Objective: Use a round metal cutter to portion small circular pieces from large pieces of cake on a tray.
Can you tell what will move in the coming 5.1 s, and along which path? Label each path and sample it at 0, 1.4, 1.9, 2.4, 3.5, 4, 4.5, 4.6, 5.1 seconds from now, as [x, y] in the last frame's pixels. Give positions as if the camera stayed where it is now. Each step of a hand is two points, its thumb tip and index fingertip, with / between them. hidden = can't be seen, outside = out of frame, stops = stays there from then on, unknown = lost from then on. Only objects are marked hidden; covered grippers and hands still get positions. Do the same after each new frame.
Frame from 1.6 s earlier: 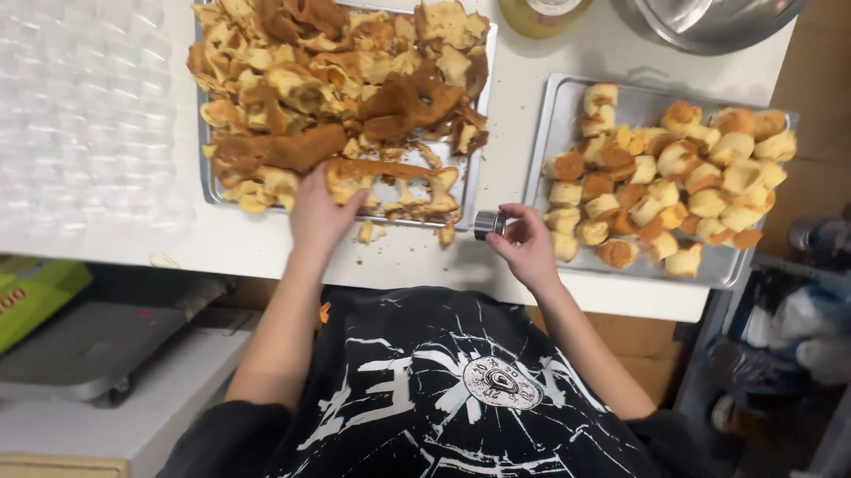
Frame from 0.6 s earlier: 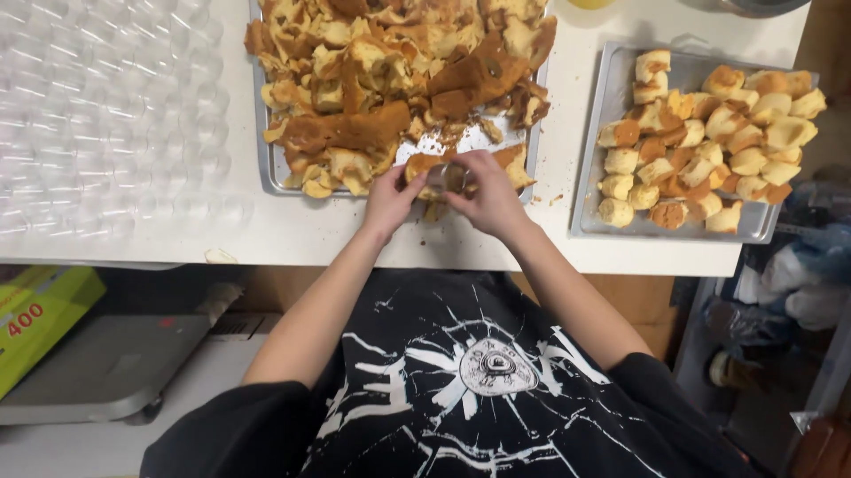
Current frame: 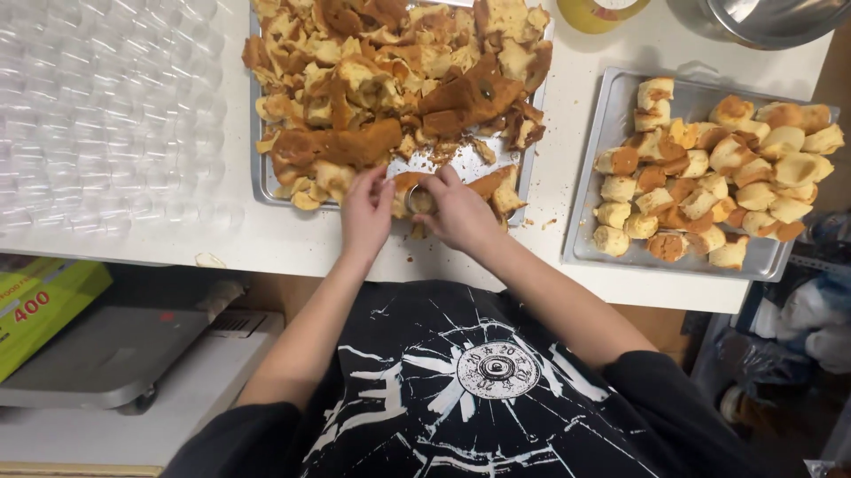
long strip of sponge cake: [456, 191] [451, 187] [449, 186] [449, 187] [467, 185] [490, 185] [486, 183] stops
left hand: [394, 183]/[389, 174] [391, 207]/[406, 166] [406, 214]/[388, 157] [404, 213]/[391, 158] [449, 181]/[440, 152] [484, 197]/[479, 150] [476, 199]/[470, 155] [476, 202]/[469, 160] [467, 181]/[460, 145]
right hand: [416, 221]/[421, 183] [414, 214]/[417, 177] [417, 209]/[417, 168] [413, 207]/[416, 167] [440, 213]/[447, 164] [517, 240]/[528, 217] [506, 222]/[515, 204] [506, 221]/[516, 204] [498, 223]/[503, 207]

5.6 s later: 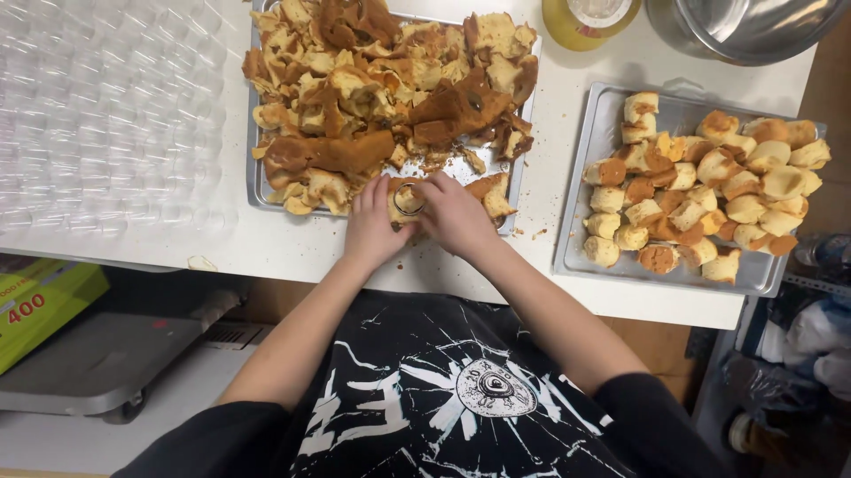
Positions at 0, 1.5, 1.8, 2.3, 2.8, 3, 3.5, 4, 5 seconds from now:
round metal cutter: [408, 200] [405, 192] [411, 196] [413, 198] [427, 195] [424, 188] [447, 184] [447, 181] [471, 175]
long strip of sponge cake: [459, 195] [440, 187] [443, 191] [449, 199] [437, 214] [428, 214] [428, 202] [426, 186] [442, 180]
small round cake piece: hidden hidden hidden hidden [437, 190] [437, 181] [436, 181] [432, 179] [459, 176]
left hand: [416, 224]/[384, 175] [416, 236]/[382, 168] [418, 231]/[387, 164] [399, 206]/[394, 170] [406, 202]/[397, 169] [406, 193]/[395, 170] [401, 182]/[402, 156] [426, 205]/[424, 165] [419, 188]/[431, 168]
right hand: [420, 220]/[416, 189] [410, 210]/[406, 179] [415, 217]/[411, 186] [415, 216]/[411, 186] [429, 207]/[438, 178] [430, 197]/[433, 178] [451, 184]/[450, 182] [452, 180]/[449, 178] [473, 173]/[469, 174]

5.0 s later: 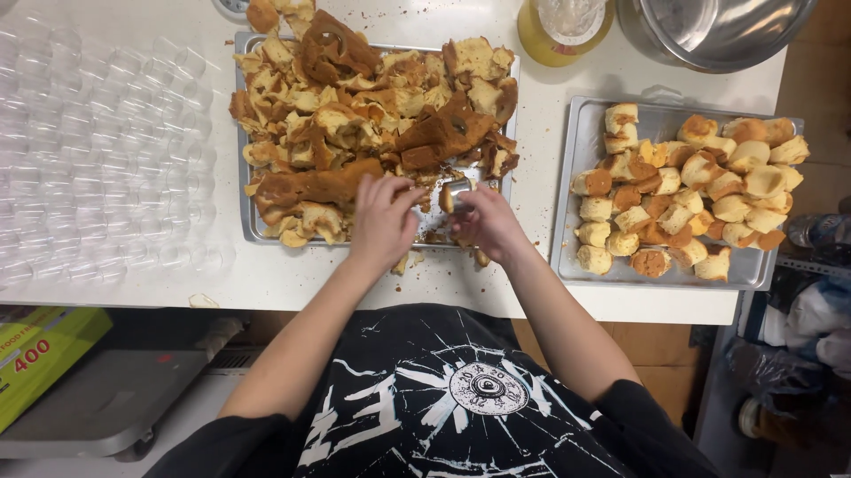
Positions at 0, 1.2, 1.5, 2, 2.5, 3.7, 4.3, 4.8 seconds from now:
round metal cutter: [457, 195] [451, 215] [443, 226] [470, 206] [470, 255] [470, 272] [454, 260] [467, 273]
long strip of sponge cake: [425, 212] [448, 221] stops
small round cake piece: [447, 198] [456, 215] [445, 227] [409, 231] [402, 226] [425, 230] [429, 242] [440, 252]
left hand: [408, 213]/[418, 193] [441, 224]/[440, 200] [441, 230]/[433, 202] [415, 225]/[427, 217] [388, 215]/[417, 216] [409, 212]/[428, 222] [428, 244]/[436, 231] [430, 243]/[449, 248]
right hand: [460, 194]/[456, 194] [441, 231]/[453, 194] [431, 245]/[441, 207] [464, 222]/[477, 190] [467, 268]/[466, 238] [447, 279]/[455, 261] [425, 261]/[438, 242] [451, 259]/[453, 253]

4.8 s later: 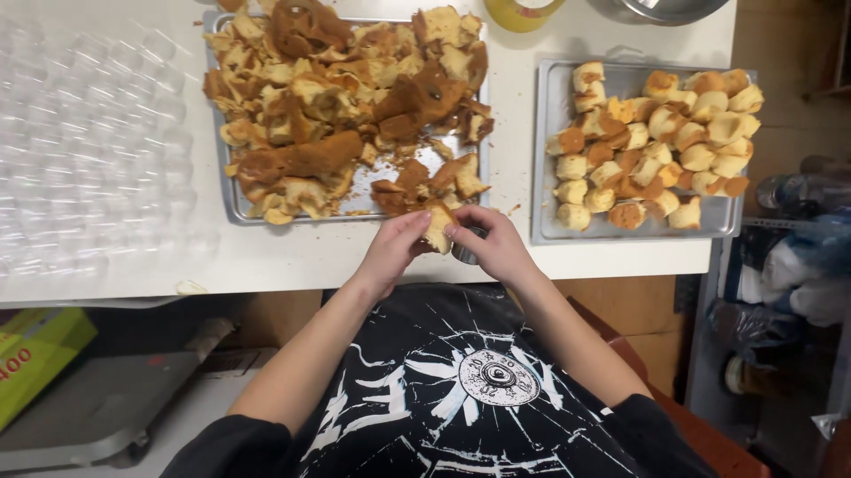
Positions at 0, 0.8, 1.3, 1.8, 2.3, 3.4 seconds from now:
round metal cutter: [467, 244] [551, 255] [574, 254] [603, 248] [602, 261] [459, 232]
long strip of sponge cake: [423, 185] [423, 185] [423, 185] [423, 185] [423, 185] [442, 181]
small round cake piece: [437, 226] [522, 233] [545, 232] [572, 216] [607, 198] [576, 189]
left hand: [427, 215]/[447, 220] [522, 245]/[529, 228] [548, 242]/[552, 224] [590, 230]/[576, 208] [612, 207]/[607, 180] [404, 200]/[381, 159]
right hand: [449, 231]/[451, 226] [539, 245]/[530, 227] [561, 245]/[552, 226] [589, 248]/[583, 231] [595, 251]/[589, 241] [452, 210]/[451, 196]

